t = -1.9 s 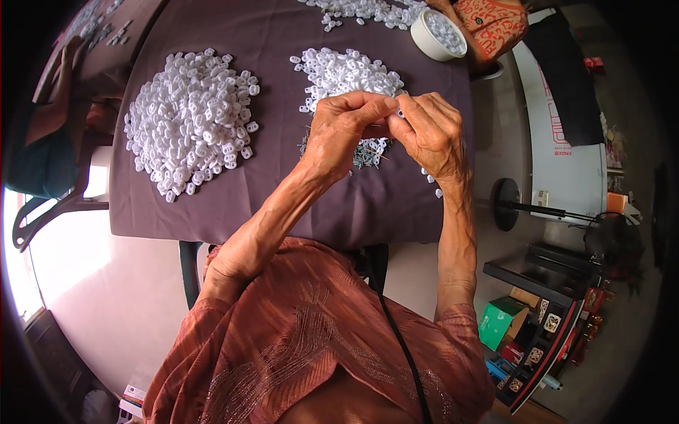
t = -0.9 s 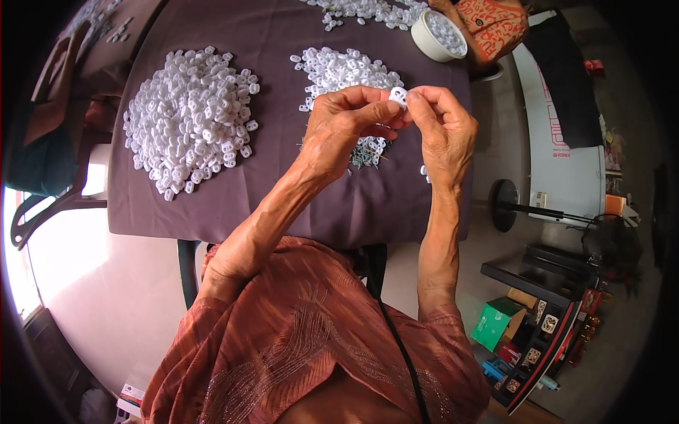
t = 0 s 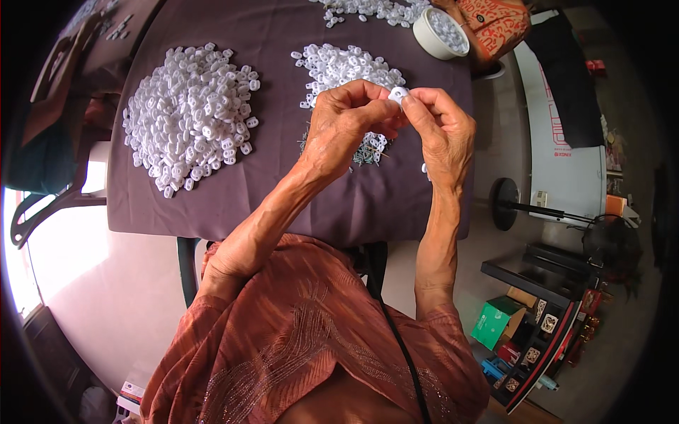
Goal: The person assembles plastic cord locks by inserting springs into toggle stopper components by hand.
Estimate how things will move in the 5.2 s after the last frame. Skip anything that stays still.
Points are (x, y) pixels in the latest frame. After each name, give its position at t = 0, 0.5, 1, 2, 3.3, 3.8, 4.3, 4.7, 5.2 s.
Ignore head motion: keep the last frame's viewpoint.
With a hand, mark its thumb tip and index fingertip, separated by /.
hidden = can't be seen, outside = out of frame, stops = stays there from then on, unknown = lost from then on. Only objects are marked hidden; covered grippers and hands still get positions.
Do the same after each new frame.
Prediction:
white plastic cord lock: (399, 95) (398, 95) (396, 91) (395, 95) (396, 103) (392, 114) (399, 135) (398, 118) outside
left hand: (393, 102)/(393, 105) (389, 101)/(390, 106) (381, 90)/(389, 99) (383, 89)/(387, 96) (393, 102)/(393, 101) (385, 111)/(386, 110) (396, 123)/(394, 123) (393, 111)/(390, 115) outside/(255, 0)
right hand: (409, 98)/(405, 97) (407, 95)/(403, 99) (406, 101)/(402, 96) (394, 104)/(397, 104) (407, 107)/(406, 109) (393, 120)/(392, 106) (397, 140)/(402, 125) (399, 129)/(405, 112) (379, 152)/(375, 145)

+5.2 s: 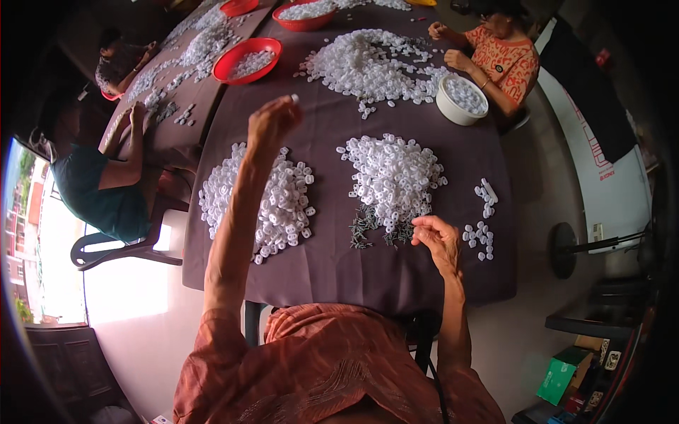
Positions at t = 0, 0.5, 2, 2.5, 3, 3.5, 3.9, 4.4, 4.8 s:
small white cord lock plunger: hidden hidden (342, 173) (344, 177) (400, 172) (410, 184) (409, 186) (407, 185) (401, 178)
small metal spring: hidden hidden hidden hidden (412, 170) (419, 182) (415, 185) (409, 187) hidden
left hand: (295, 103)/(299, 105) (336, 154)/(338, 154) (340, 174)/(341, 172) (343, 179)/(342, 172) (394, 173)/(397, 165) (403, 182)/(409, 174) (401, 184)/(408, 176) (403, 188)/(408, 179) (394, 179)/(400, 168)
right hand: (417, 229)/(414, 223) (410, 226)/(410, 220) (376, 229)/(376, 229) (353, 219)/(358, 220) (420, 175)/(414, 167) (427, 183)/(419, 156) (424, 184)/(413, 155) (417, 185)/(403, 162) (421, 173)/(416, 154)

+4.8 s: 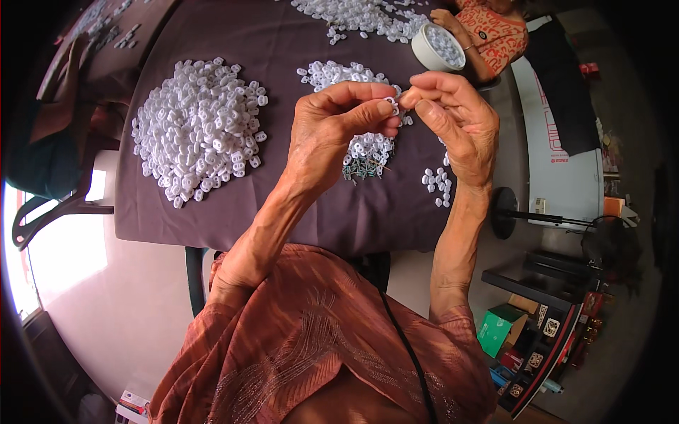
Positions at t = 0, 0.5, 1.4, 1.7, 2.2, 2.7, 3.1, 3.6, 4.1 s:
small white cord lock plunger: (392, 105) (350, 72) (380, 108) (385, 114) (392, 110) stops
small metal spring: hidden hidden (393, 138) (395, 123) (408, 113) (405, 113) (402, 116) (400, 117) (403, 113)
left hand: (386, 104)/(390, 94) (343, 76)/(349, 68) (380, 111)/(381, 103) (390, 122)/(390, 111) (394, 116)/(391, 101) stops
right hand: (419, 104)/(413, 82) (367, 153)/(365, 147) (398, 145)/(401, 140) (403, 126)/(406, 118) (417, 115)/(414, 108) (413, 115)/(413, 108) (411, 115)/(411, 110) (406, 117)/(406, 111) (409, 116)/(408, 104)

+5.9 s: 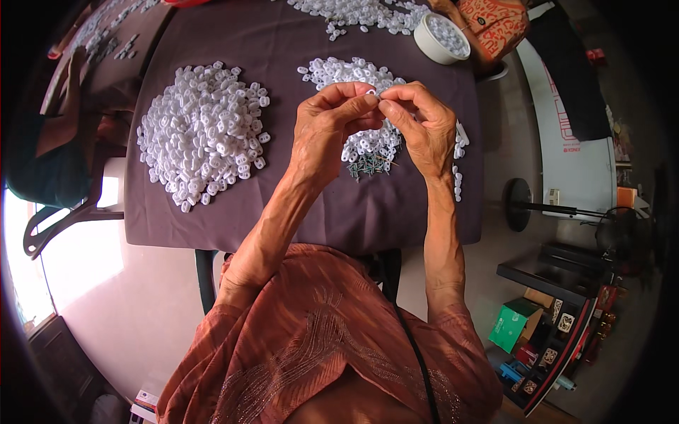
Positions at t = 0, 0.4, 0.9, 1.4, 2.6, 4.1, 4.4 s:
small white cord lock plunger: (372, 94) (351, 81) (327, 68) (354, 85) (361, 89) (374, 94) (374, 93)
white oval cord lock housing: hidden hidden (366, 143) (401, 105) (381, 97) (395, 81) (394, 81)
left hand: (368, 96)/(370, 92) (349, 80)/(354, 81) (324, 72)/(330, 70) (353, 85)/(358, 87) (356, 90)/(363, 86) (378, 97)/(380, 99) (377, 95)/(381, 96)
right hand: (385, 103)/(386, 97) (378, 97)/(379, 91) (366, 143)/(369, 137) (407, 105)/(401, 91) (388, 105)/(390, 85) (409, 82)/(404, 69) (404, 82)/(402, 70)

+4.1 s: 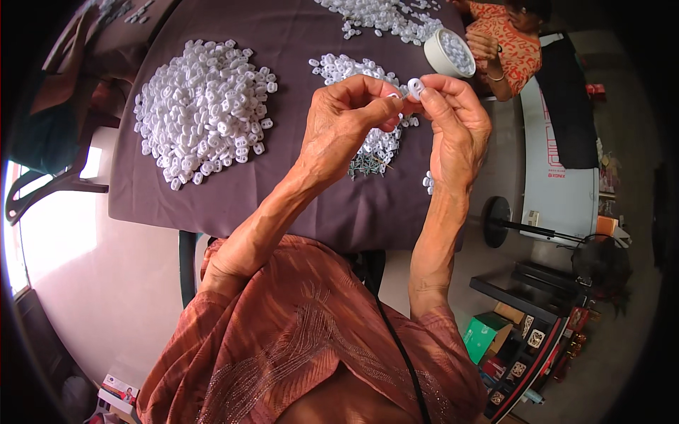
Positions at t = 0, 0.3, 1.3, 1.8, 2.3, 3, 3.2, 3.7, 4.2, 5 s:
white oval cord lock housing: (415, 89) (414, 88) (406, 94) (408, 99) stops
right hand: (428, 92)/(424, 79) (424, 91)/(423, 79) (418, 99)/(416, 88) (419, 104)/(418, 92) (420, 106)/(420, 93) (421, 108)/(419, 97) (422, 109)/(420, 97) (422, 107)/(421, 98) (425, 107)/(424, 96) (420, 108)/(420, 98)

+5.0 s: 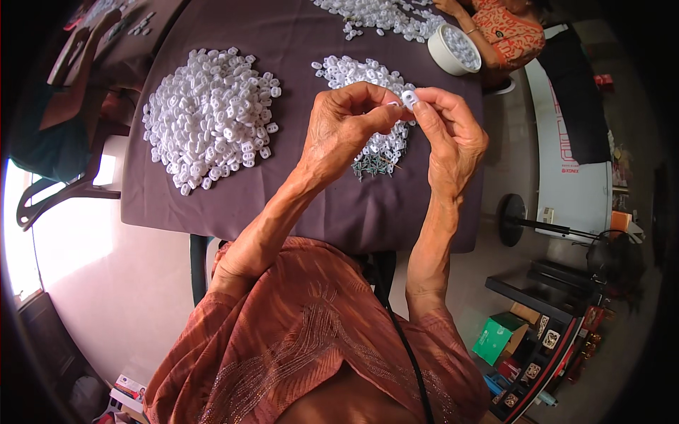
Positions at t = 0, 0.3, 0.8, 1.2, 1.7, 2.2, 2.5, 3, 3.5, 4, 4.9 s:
white oval cord lock housing: (410, 100) (409, 99) (405, 101) (404, 99) (402, 101) (399, 105) (400, 109) (396, 110) (398, 112) (399, 117) (399, 120)
left hand: (396, 109)/(397, 111) (394, 103)/(397, 106) (399, 107)/(398, 104) (390, 97)/(395, 102) (388, 97)/(394, 103) (388, 96)/(393, 106) (391, 99)/(394, 108) (388, 99)/(393, 109) (388, 100)/(393, 109) (393, 105)/(396, 114) (391, 109)/(394, 116)
right hand: (419, 104)/(419, 95) (418, 104)/(418, 93) (415, 105)/(415, 95) (412, 104)/(413, 93) (402, 109)/(410, 90) (394, 120)/(404, 94) (391, 120)/(400, 95) (391, 120)/(402, 101) (396, 120)/(402, 102) (397, 123)/(403, 108) (394, 128)/(404, 116)

